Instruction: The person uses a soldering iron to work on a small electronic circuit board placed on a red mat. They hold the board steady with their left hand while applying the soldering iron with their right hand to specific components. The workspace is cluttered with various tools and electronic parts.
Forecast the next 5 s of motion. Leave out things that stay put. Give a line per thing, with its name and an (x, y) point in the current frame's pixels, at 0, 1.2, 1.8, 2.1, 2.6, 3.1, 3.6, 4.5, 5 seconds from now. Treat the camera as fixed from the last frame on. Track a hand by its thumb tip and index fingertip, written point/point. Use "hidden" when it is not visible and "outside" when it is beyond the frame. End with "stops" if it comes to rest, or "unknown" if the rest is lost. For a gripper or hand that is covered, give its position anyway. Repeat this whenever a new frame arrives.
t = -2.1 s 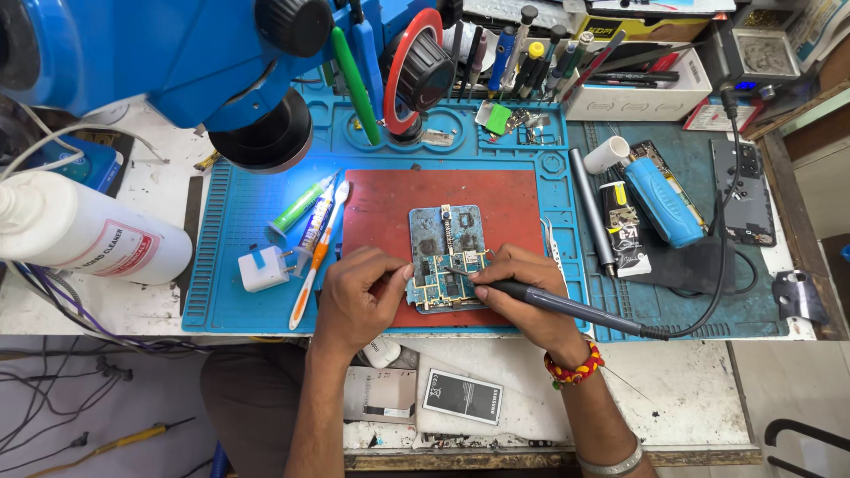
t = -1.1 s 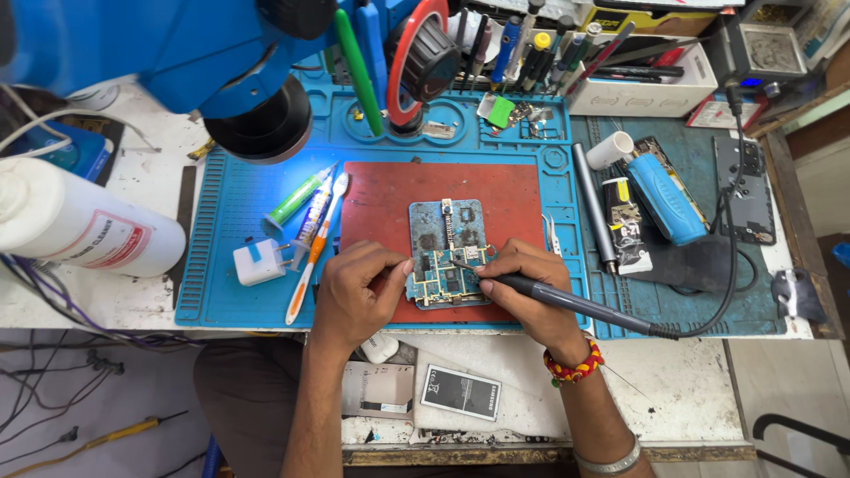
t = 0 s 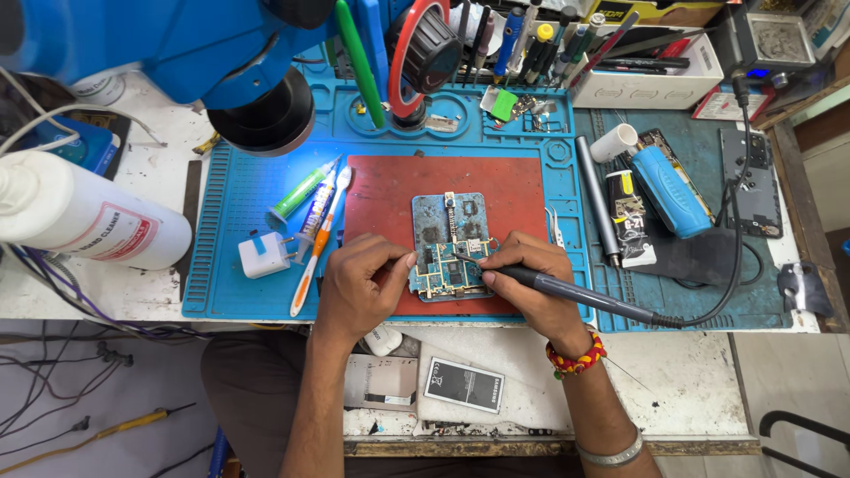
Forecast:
dark grey corded soldering iron: (567, 291) (564, 295) (566, 296) (564, 296) (563, 297) (558, 300) stops

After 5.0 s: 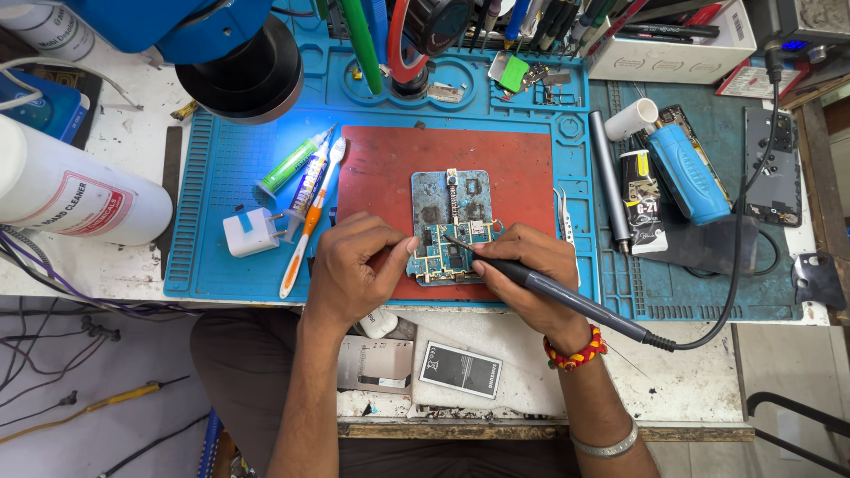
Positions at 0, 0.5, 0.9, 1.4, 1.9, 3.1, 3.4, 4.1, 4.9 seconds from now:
left hand: (414, 239)/(405, 248) (413, 240)/(404, 249) (412, 239)/(404, 250) (411, 240)/(402, 250) (410, 238)/(402, 248) (406, 237)/(398, 249) (406, 237)/(397, 248) (320, 325)/(320, 323) (332, 316)/(332, 301)

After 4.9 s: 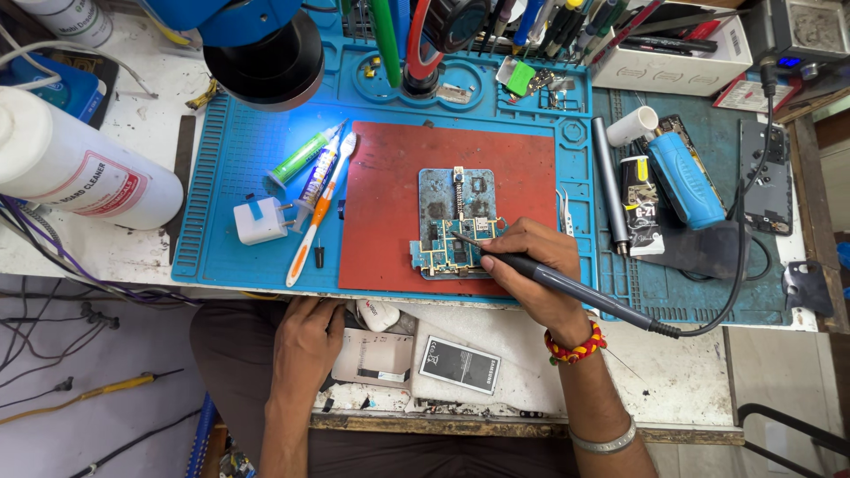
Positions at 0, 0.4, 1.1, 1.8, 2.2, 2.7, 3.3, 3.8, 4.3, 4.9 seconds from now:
left hand: (338, 310)/(339, 295) (331, 306)/(334, 297) (436, 201)/(431, 195) (443, 204)/(435, 211) (448, 206)/(439, 213) (447, 205)/(438, 212) (448, 206)/(440, 211) (451, 208)/(444, 212) (451, 208)/(442, 213) (456, 206)/(448, 208)

